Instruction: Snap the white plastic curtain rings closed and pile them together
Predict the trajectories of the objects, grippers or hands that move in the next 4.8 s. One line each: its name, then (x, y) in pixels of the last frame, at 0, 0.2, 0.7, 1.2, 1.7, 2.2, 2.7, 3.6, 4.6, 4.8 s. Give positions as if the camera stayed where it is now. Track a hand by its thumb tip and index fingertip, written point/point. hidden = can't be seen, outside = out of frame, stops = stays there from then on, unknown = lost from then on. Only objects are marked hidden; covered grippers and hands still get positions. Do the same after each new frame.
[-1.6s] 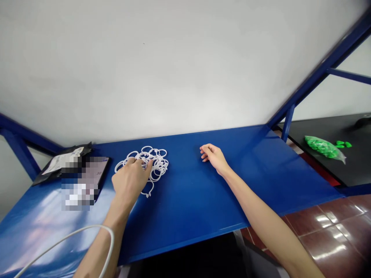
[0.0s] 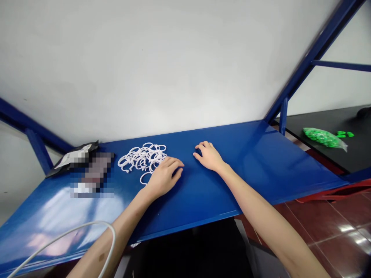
white plastic curtain ring: hidden hidden hidden (177, 165) (177, 165) (177, 167) (202, 149) stops
left hand: (180, 167)/(184, 167) (158, 158)/(162, 154) (159, 155)/(161, 154) (177, 162)/(176, 162) (178, 162)/(177, 164) (178, 166)/(178, 168) (159, 156)/(158, 156) (175, 160)/(174, 165) (178, 164)/(176, 164) (176, 165)/(174, 167)
right hand: (195, 153)/(195, 148) (194, 154)/(195, 148) (191, 153)/(190, 150) (179, 162)/(178, 162) (179, 163)/(178, 164) (180, 165)/(180, 170) (200, 149)/(201, 150) (176, 163)/(177, 161) (179, 162)/(180, 167) (179, 165)/(179, 169)

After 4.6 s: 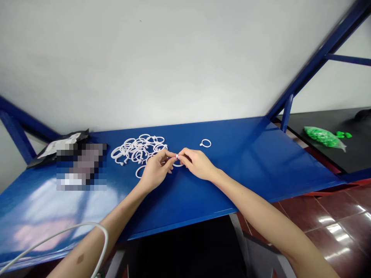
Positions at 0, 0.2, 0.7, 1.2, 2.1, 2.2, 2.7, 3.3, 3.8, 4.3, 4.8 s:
white plastic curtain ring: (177, 161) (177, 161) (189, 148) (195, 147) (204, 145) stops
white plastic curtain ring: hidden hidden hidden hidden (177, 159) (177, 159) (177, 162) (197, 155) (213, 150) stops
white plastic curtain ring: hidden hidden hidden hidden hidden hidden hidden hidden (165, 148) (178, 160) (177, 159)
left hand: (178, 158)/(175, 158) (176, 159)/(174, 161) (162, 151)/(166, 147) (161, 153)/(162, 154) (176, 156)/(174, 157) (176, 156)/(174, 157) (176, 160)/(174, 162) (162, 151)/(161, 149) (164, 150)/(167, 150) (177, 156)/(175, 157) (177, 156)/(174, 157)
right hand: (178, 156)/(179, 161) (178, 159)/(179, 163) (188, 149)/(189, 152) (187, 151)/(188, 150) (178, 154)/(177, 157) (178, 154)/(177, 159) (177, 161)/(176, 162) (201, 142)/(205, 142) (182, 156)/(181, 145) (179, 155)/(178, 159) (177, 157)/(177, 159)

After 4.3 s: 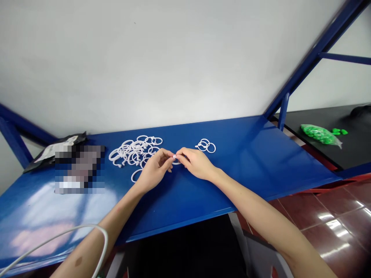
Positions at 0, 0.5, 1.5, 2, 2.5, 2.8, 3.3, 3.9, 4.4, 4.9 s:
white plastic curtain ring: (176, 160) (175, 160) (201, 143) (203, 143) (203, 143) (203, 143) (203, 143) hidden hidden hidden
white plastic curtain ring: hidden hidden hidden (174, 156) (175, 160) (175, 161) (176, 158) (199, 142) hidden hidden
left hand: (175, 157)/(173, 158) (175, 157)/(173, 157) (155, 153)/(155, 155) (172, 156)/(172, 157) (174, 157)/(173, 157) (174, 160)/(173, 160) (169, 157)/(175, 157) (146, 149)/(152, 149) (175, 159)/(171, 154) (175, 157)/(172, 156)
right hand: (177, 155)/(177, 159) (176, 158)/(175, 159) (199, 142)/(203, 140) (177, 155)/(174, 154) (176, 157)/(175, 159) (176, 158)/(175, 162) (175, 159)/(176, 161) (194, 142)/(196, 140) (177, 157)/(177, 158) (177, 157)/(175, 158)

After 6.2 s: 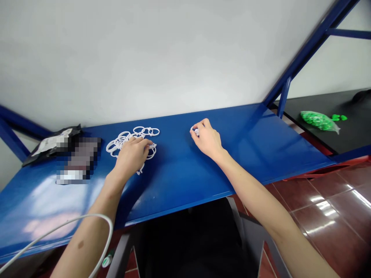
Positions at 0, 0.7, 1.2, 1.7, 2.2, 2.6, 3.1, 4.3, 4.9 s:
white plastic curtain ring: hidden (167, 153) (172, 150) (172, 150) (171, 149) (171, 145) (189, 137) stops
white plastic curtain ring: hidden hidden hidden hidden hidden hidden (154, 146) (173, 153) (194, 130)
left hand: (148, 146)/(152, 145) (166, 147)/(169, 143) (171, 148)/(170, 144) (170, 148)/(172, 147) (172, 149)/(171, 151) (163, 145)/(169, 145) (159, 148)/(160, 145) (172, 152)/(173, 154) (144, 160)/(145, 149)
right hand: (191, 130)/(193, 129) (171, 153)/(172, 148) (175, 147)/(169, 147) (174, 147)/(172, 151) (174, 148)/(172, 152) (173, 145)/(173, 147) (187, 136)/(187, 134) (174, 153)/(174, 154) (192, 132)/(193, 129)

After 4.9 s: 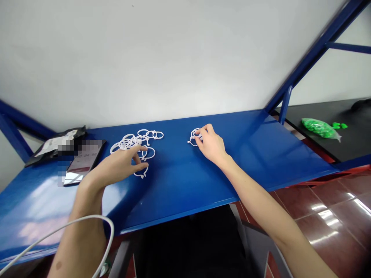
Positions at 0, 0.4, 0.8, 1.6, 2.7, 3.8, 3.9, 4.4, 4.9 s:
white plastic curtain ring: (140, 170) (168, 169) (175, 160) (175, 158) (176, 153) (187, 138) stops
left hand: (148, 163)/(149, 152) (167, 177)/(176, 164) (171, 164)/(173, 161) (173, 157)/(173, 159) (172, 154)/(173, 158) (169, 149)/(168, 148) (170, 150)/(169, 150) (174, 154)/(170, 152) (171, 157)/(172, 160)
right hand: (196, 136)/(197, 134) (179, 155)/(177, 151) (178, 162)/(177, 162) (176, 156)/(175, 160) (177, 156)/(172, 151) (172, 158)/(174, 160) (172, 158)/(175, 160) (174, 153)/(174, 155) (175, 159)/(173, 161)

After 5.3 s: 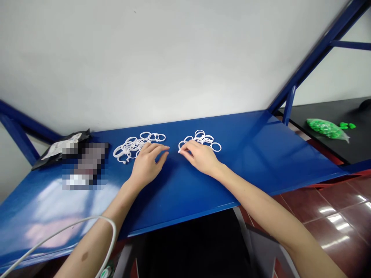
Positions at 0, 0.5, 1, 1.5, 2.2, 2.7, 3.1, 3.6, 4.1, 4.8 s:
white plastic curtain ring: hidden (165, 137) (179, 152) (179, 154) (180, 151) (195, 138) hidden hidden hidden hidden
white plastic curtain ring: hidden hidden hidden hidden hidden (157, 142) (178, 154) (179, 157) (177, 158) (179, 154)
left hand: (167, 152)/(170, 150) (164, 145)/(167, 146) (177, 151)/(174, 152) (178, 151)/(178, 149) (176, 152)/(179, 152) (158, 144)/(158, 145) (177, 153)/(176, 154) (177, 155)/(177, 156) (172, 158)/(176, 161) (175, 156)/(178, 154)
right hand: (181, 150)/(181, 151) (189, 143)/(188, 140) (182, 149)/(180, 150) (180, 151)/(179, 153) (180, 153)/(179, 155) (194, 141)/(193, 139) (179, 153)/(178, 152) (180, 154)/(179, 157) (179, 159)/(180, 160) (179, 155)/(180, 155)

